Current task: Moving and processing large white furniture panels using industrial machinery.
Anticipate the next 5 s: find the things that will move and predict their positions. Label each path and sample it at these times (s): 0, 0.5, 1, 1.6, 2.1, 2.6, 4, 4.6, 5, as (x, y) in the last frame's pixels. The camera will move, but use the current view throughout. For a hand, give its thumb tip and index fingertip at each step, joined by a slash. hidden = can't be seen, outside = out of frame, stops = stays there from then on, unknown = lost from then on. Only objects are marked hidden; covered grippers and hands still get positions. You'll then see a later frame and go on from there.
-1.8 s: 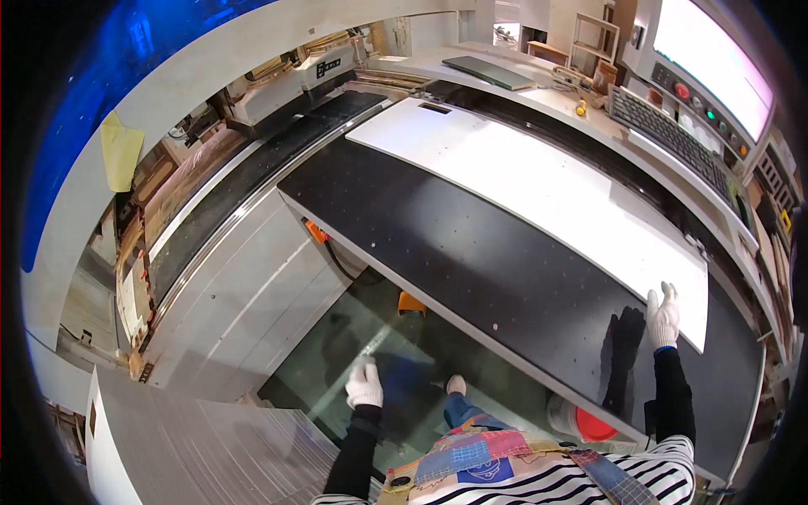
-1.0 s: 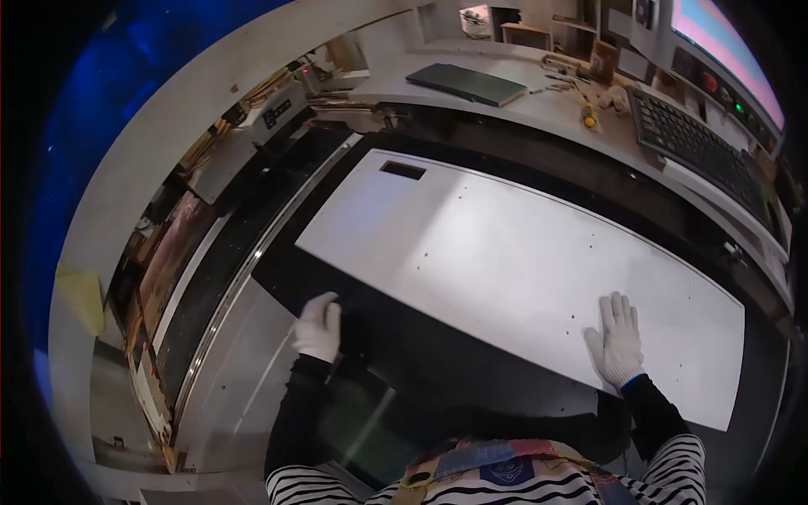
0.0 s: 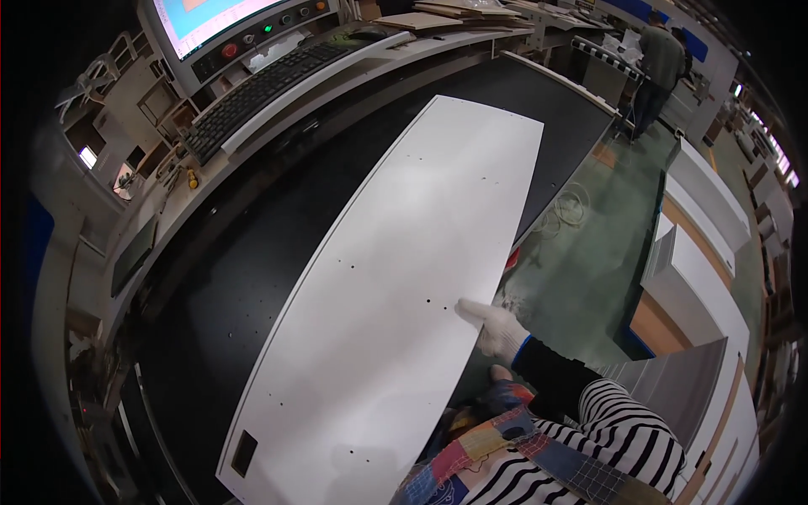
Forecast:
long white panel with rectangular cutout: (385, 297) (446, 218) (500, 133) (503, 119) (510, 105) (522, 80) stops
long white panel with rectangular cutout: (664, 230) (664, 230) (664, 230) (664, 230) (664, 230) (664, 230) (687, 262) (690, 256) (697, 247)
left hand: (254, 489)/outside (272, 479)/(288, 491) (398, 197)/(396, 236) (417, 153)/(413, 187) (418, 171)/(409, 174) (538, 123)/(531, 140) (662, 206)/(658, 206) (668, 227)/(665, 224) (676, 223)/(675, 228)
right hand: (465, 300)/(459, 298) (538, 227)/(532, 225) (570, 104)/(567, 105) (566, 93)/(561, 97) (574, 115)/(574, 126) (626, 206)/(627, 218) (651, 237)/(645, 236) (655, 225)/(651, 225) (654, 205)/(647, 206)

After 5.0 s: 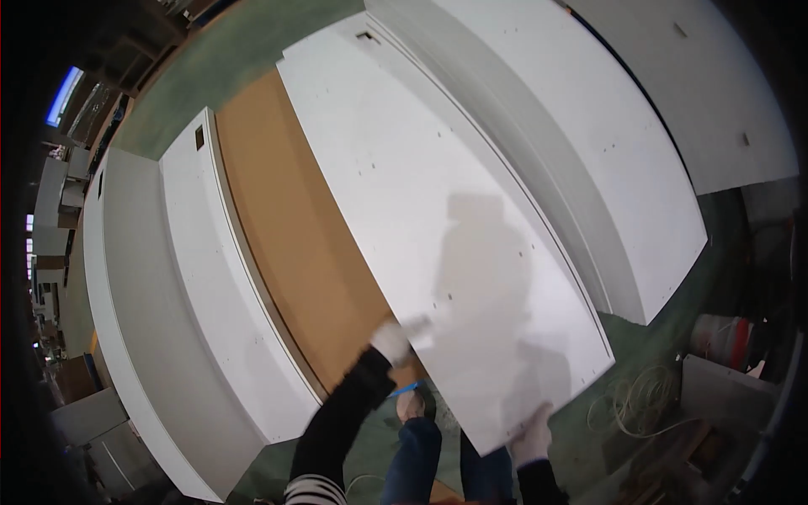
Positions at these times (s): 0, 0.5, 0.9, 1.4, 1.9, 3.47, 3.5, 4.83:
long white panel with rectangular cutout: (436, 215) (514, 328) outside hidden hidden hidden hidden hidden
left hand: (425, 333)/(420, 321) (416, 358)/(417, 328) (229, 334)/(294, 313) unknown
right hand: (550, 403)/(532, 404) (632, 492)/(613, 489) outside unknown

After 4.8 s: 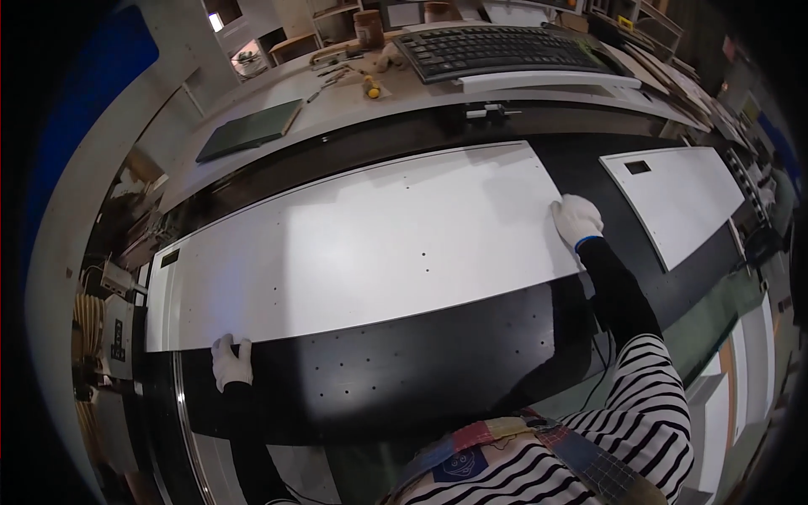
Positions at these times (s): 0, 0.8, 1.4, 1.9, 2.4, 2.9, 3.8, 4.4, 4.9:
long white panel with rectangular cutout: (347, 246) (328, 231) (339, 237) (391, 199) (319, 222) (313, 226) (352, 216) (493, 208) (493, 208)
left hand: (243, 341)/(227, 339) (255, 319)/(236, 314) (245, 321)/(231, 315) (251, 302)/(239, 305) (256, 302)/(235, 302) (254, 306)/(235, 302) (238, 313)/(228, 306) (456, 414)/(437, 394) (696, 328)/(693, 314)
right hand: (554, 203)/(566, 211) (565, 217)/(584, 221) (567, 219)/(581, 223) (565, 195)/(578, 208) (569, 199)/(578, 216) (562, 203)/(576, 219) (537, 235)/(552, 223) (604, 390)/(596, 393) (752, 313)/(748, 311)

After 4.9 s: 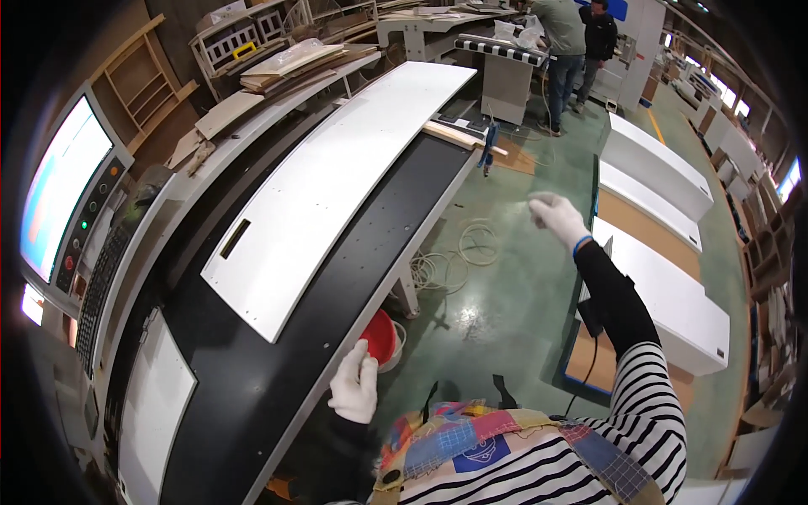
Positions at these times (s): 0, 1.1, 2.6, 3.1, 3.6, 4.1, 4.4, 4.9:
long white panel with rectangular cutout: (347, 170) (347, 170) (342, 167) (338, 166) (377, 85) (599, 109) (618, 141) (693, 199)
blue air blow gun: (489, 141) (468, 67) (486, 150) (486, 150) hidden hidden hidden hidden
left hand: (369, 359)/(361, 341) (408, 183)/(413, 186) (363, 187)/(361, 193) (371, 150)/(370, 163) (529, 23)/(525, 26) (630, 48)/(634, 50) (642, 60)/(649, 71) (658, 71)/(660, 72)
right hand: (532, 204)/(531, 202) (473, 67)/(463, 77) (442, 73)/(449, 74) (440, 87)/(440, 95) (441, 103)/(436, 112) (481, 62)/(468, 71) (579, 89)/(592, 107) (652, 117)/(662, 121)

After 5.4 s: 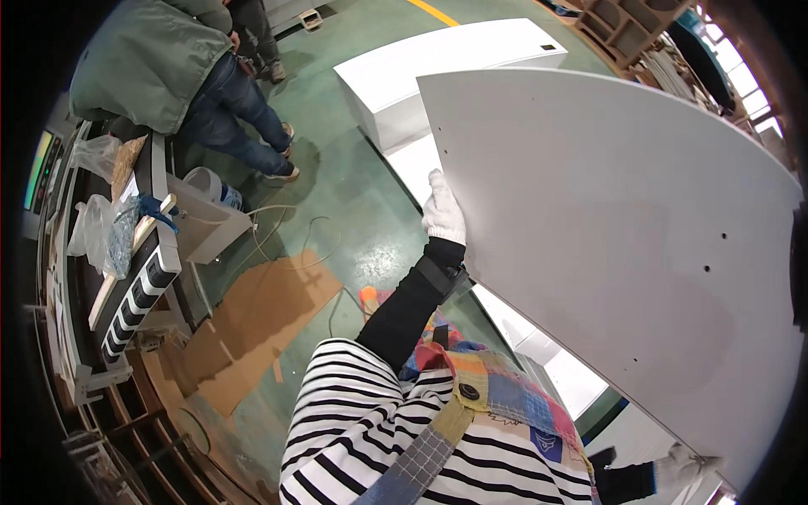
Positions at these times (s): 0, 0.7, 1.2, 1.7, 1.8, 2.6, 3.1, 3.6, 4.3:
long white panel with rectangular cutout: (656, 240) (517, 172) (494, 140) (497, 147) (490, 159) (480, 151) (495, 148) (488, 168) (507, 154)
left hand: (443, 188)/(429, 175) (298, 193)/(301, 216) (348, 210)/(348, 231) (390, 203)/(389, 215) (392, 214)/(387, 222) (407, 180)/(399, 194) (392, 194)/(381, 213) (401, 197)/(392, 208) (485, 180)/(490, 191)
right hand: (717, 461)/(721, 446) (606, 220)/(586, 222) (560, 153)/(549, 165) (555, 149)/(551, 161) (555, 151)/(547, 161) (544, 149)/(542, 162) (541, 147)/(541, 159) (552, 155)/(553, 166) (594, 132)/(597, 136)

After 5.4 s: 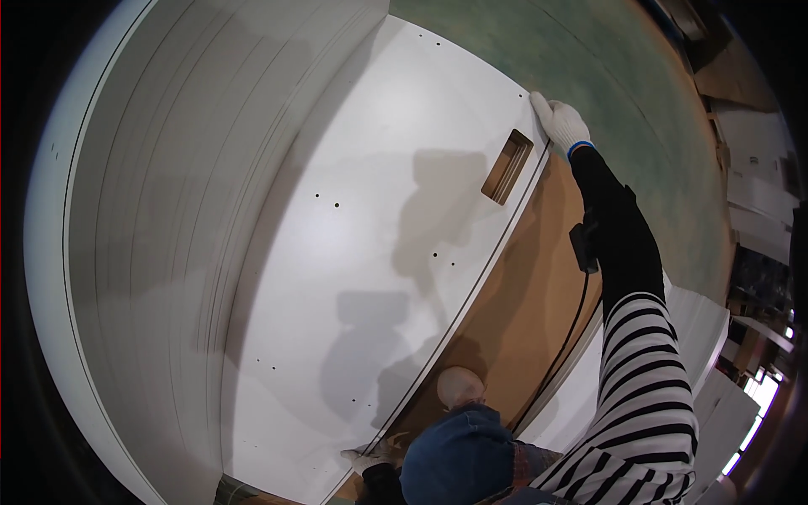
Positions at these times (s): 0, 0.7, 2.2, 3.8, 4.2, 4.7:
long white panel with rectangular cutout: (366, 259) (367, 260) (376, 258) (317, 303) stops
left hand: (336, 452)/(351, 436) (336, 452)/(350, 435) (340, 455)/(349, 438) (330, 462)/(352, 462) outside outside
right hand: (532, 94)/(545, 110) (518, 144)/(527, 83) (519, 142)/(526, 85) (455, 321)/(467, 314) outside outside

